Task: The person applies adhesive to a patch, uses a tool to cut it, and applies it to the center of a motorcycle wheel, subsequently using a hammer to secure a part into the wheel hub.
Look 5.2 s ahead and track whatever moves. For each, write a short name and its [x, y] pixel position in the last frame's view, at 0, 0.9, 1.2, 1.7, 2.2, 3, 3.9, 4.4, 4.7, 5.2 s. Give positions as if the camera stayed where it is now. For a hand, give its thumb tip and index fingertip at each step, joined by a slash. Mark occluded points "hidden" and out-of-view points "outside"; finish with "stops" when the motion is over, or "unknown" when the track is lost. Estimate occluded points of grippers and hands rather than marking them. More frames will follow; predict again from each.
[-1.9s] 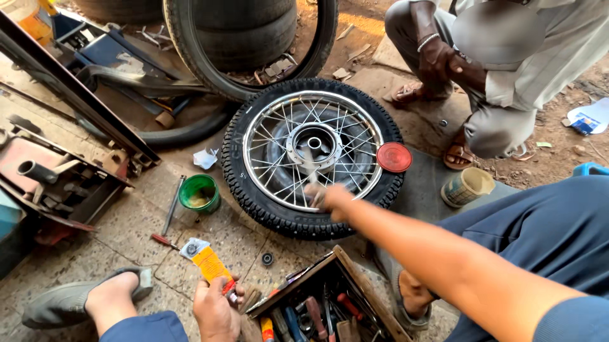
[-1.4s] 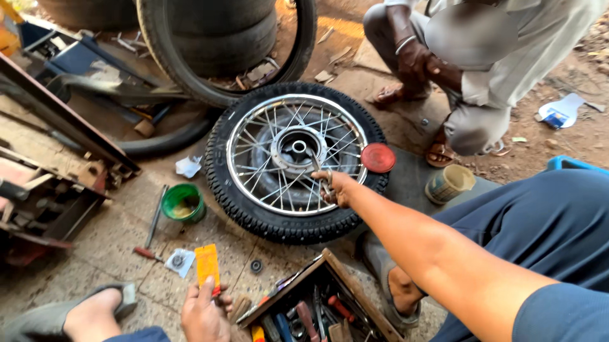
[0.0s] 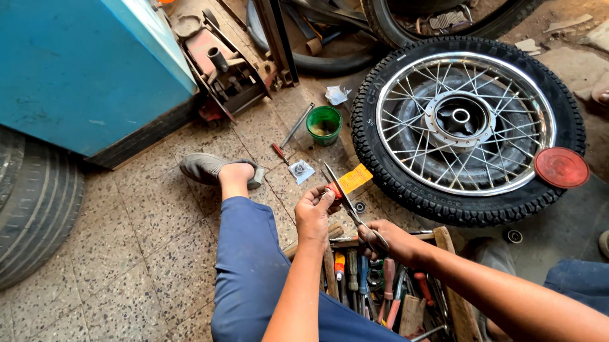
large metal scissors: [350, 209] [346, 218] [346, 219] [370, 214] [398, 300] hidden hidden hidden hidden hidden
flattened yellow tube strip: [353, 180] [351, 185] [353, 187] [321, 208] [291, 210] [381, 144] [467, 135] [366, 126] [367, 139] [395, 131]
red tube nozzle end: [332, 192] [328, 196] [328, 197] [311, 187] [298, 180] hidden hidden hidden hidden hidden
small round wheel bearing: [360, 206] [360, 206] [360, 206] [360, 206] [360, 206] [360, 206] [360, 206] [360, 206] [380, 197] [421, 178]
left hand: [330, 192]/[329, 187] [327, 201]/[326, 193] [327, 201]/[326, 195] [305, 202]/[305, 202] [292, 209]/[281, 204] [369, 135]/[370, 138] [460, 117]/[457, 116] [357, 127]/[355, 123] [359, 142]/[357, 138] [389, 137]/[388, 131]
right hand: [359, 228]/[362, 246] [347, 245]/[358, 256] [345, 250]/[356, 260] [371, 236]/[380, 245] [441, 296]/[443, 288] [407, 163]/[412, 159] [478, 144]/[474, 144] [384, 223]/[376, 207] [363, 218]/[350, 210] [418, 170]/[412, 167]

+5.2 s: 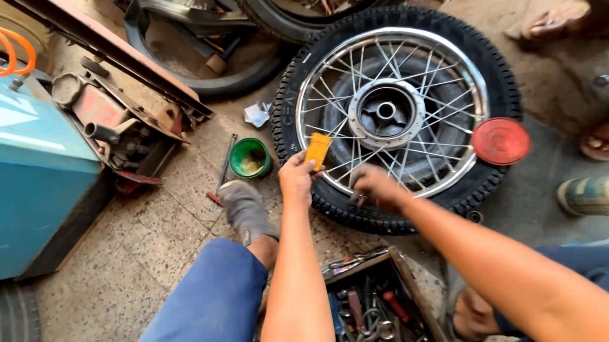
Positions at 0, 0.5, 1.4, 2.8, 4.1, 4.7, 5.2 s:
flattened yellow tube strip: [317, 150] [392, 153] [393, 157] [384, 159] [392, 116] [386, 102] [387, 104]
left hand: [312, 160]/[310, 151] [386, 157]/[383, 154] [387, 165]/[382, 163] [380, 163]/[378, 155] [384, 121]/[381, 120] [388, 106]/[382, 102] [387, 117]/[379, 95]
right hand: [352, 190]/[348, 183] [397, 160]/[398, 155] [398, 164]/[393, 156] [389, 163]/[390, 157] [399, 119]/[402, 115] [391, 106]/[397, 106] [395, 112]/[394, 103]

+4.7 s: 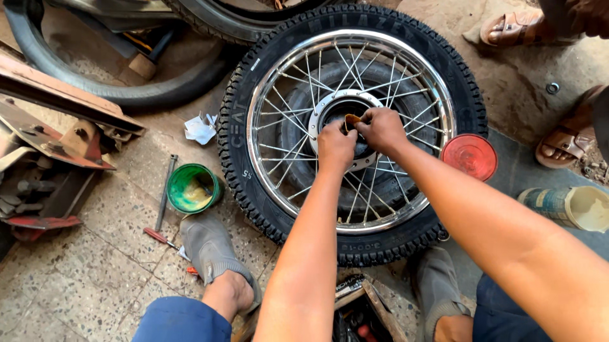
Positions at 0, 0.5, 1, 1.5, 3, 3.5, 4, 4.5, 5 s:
large metal scissors: outside outside outside outside outside [312, 334] [305, 325] [305, 320] [305, 318]
flattened yellow tube strip: [351, 121] [352, 123] [355, 145] [281, 231] [230, 299] [239, 292] [269, 295] [272, 300] [274, 299]
small round wheel bearing: hidden hidden hidden hidden [236, 329] [245, 320] [264, 324] [267, 329] [267, 328]
left hand: [353, 128]/[347, 122] [353, 139]/[342, 113] [345, 144]/[346, 143] [268, 231]/[270, 228] [222, 311]/[223, 306] [234, 304]/[234, 295] [258, 306]/[258, 296] [264, 312]/[265, 293] [265, 311]/[267, 292]
right hand: [356, 125]/[363, 124] [361, 133]/[360, 121] [356, 152]/[355, 149] [318, 276]/[320, 273] outside outside outside outside outside

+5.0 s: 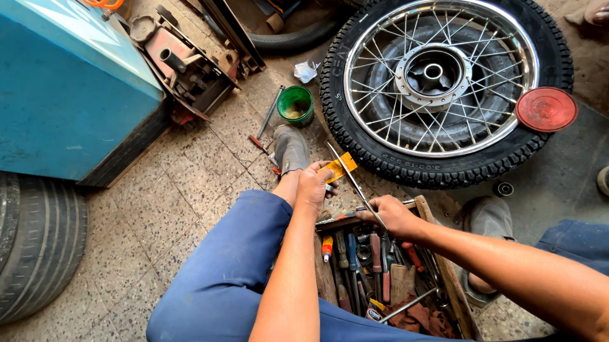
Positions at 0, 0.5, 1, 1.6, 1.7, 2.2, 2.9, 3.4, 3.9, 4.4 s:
large metal scissors: [359, 188] [358, 191] [362, 198] [362, 196] [362, 195] [366, 199] [407, 222] hidden hidden hidden
flattened yellow tube strip: [339, 167] [338, 171] [349, 175] [347, 177] [347, 177] [351, 165] [390, 94] [421, 74] stops
left hand: [332, 171]/[334, 164] [334, 161]/[313, 141] [346, 169]/[346, 169] [346, 171]/[344, 169] [346, 171]/[344, 169] [346, 163]/[343, 163] [391, 91]/[384, 93] [425, 74]/[418, 74] stops
right hand: [358, 215]/[372, 223] [363, 218]/[375, 222] [369, 221]/[379, 219] [373, 219]/[382, 218] [373, 220]/[382, 218] [376, 222]/[385, 219] [439, 240]/[444, 228] [416, 228]/[421, 223] [412, 226]/[415, 222] [412, 222]/[416, 220]

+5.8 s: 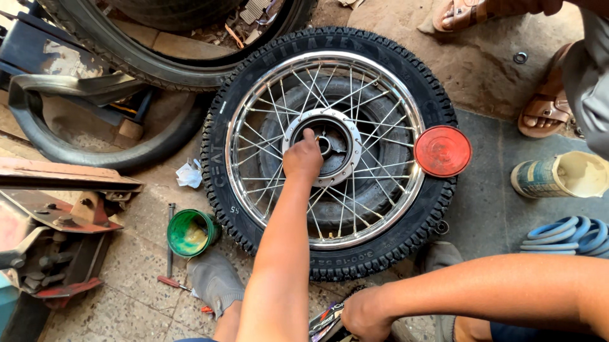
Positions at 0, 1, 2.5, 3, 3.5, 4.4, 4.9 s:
flattened yellow tube strip: hidden [291, 174] [372, 256] [377, 273] [376, 280] outside outside
left hand: [315, 142]/[308, 139] [291, 179]/[291, 178] [367, 255]/[377, 251] [385, 281]/[380, 274] [381, 294]/[375, 282] outside outside
right hand: [365, 338]/[369, 328] outside [383, 270]/[378, 256] [390, 286]/[386, 265] [387, 285]/[384, 267] outside outside/[365, 339]

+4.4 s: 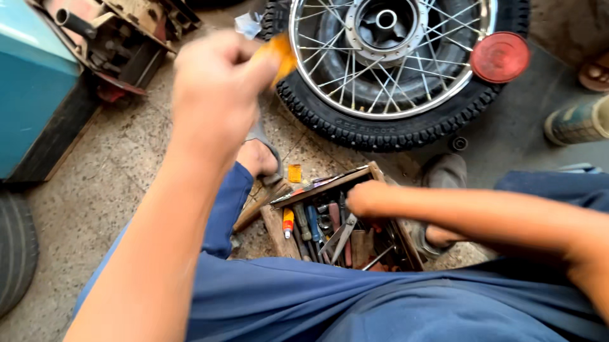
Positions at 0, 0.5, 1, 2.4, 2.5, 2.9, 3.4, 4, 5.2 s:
large metal scissors: [344, 233] [340, 228] [337, 177] [244, 187] [241, 190] [238, 190] [230, 192] [241, 182] [237, 187]
flattened yellow tube strip: [278, 57] [239, 92] [209, 91] [228, 115] [226, 115] [232, 115] [227, 112] [231, 109] [237, 107]
left hand: [270, 61]/[270, 68] [230, 97]/[233, 94] [203, 97]/[207, 94] [227, 116]/[232, 111] [223, 114]/[229, 110] [230, 114]/[236, 112] [222, 113]/[231, 111] [232, 119]/[240, 125] [226, 117]/[232, 125]
right hand: [372, 222]/[366, 213] [351, 210]/[354, 206] [375, 186]/[366, 185] [295, 179]/[306, 178] [291, 185]/[305, 176] [298, 181]/[304, 174] [289, 185]/[301, 174] [301, 177]/[312, 173] [300, 180]/[310, 177]

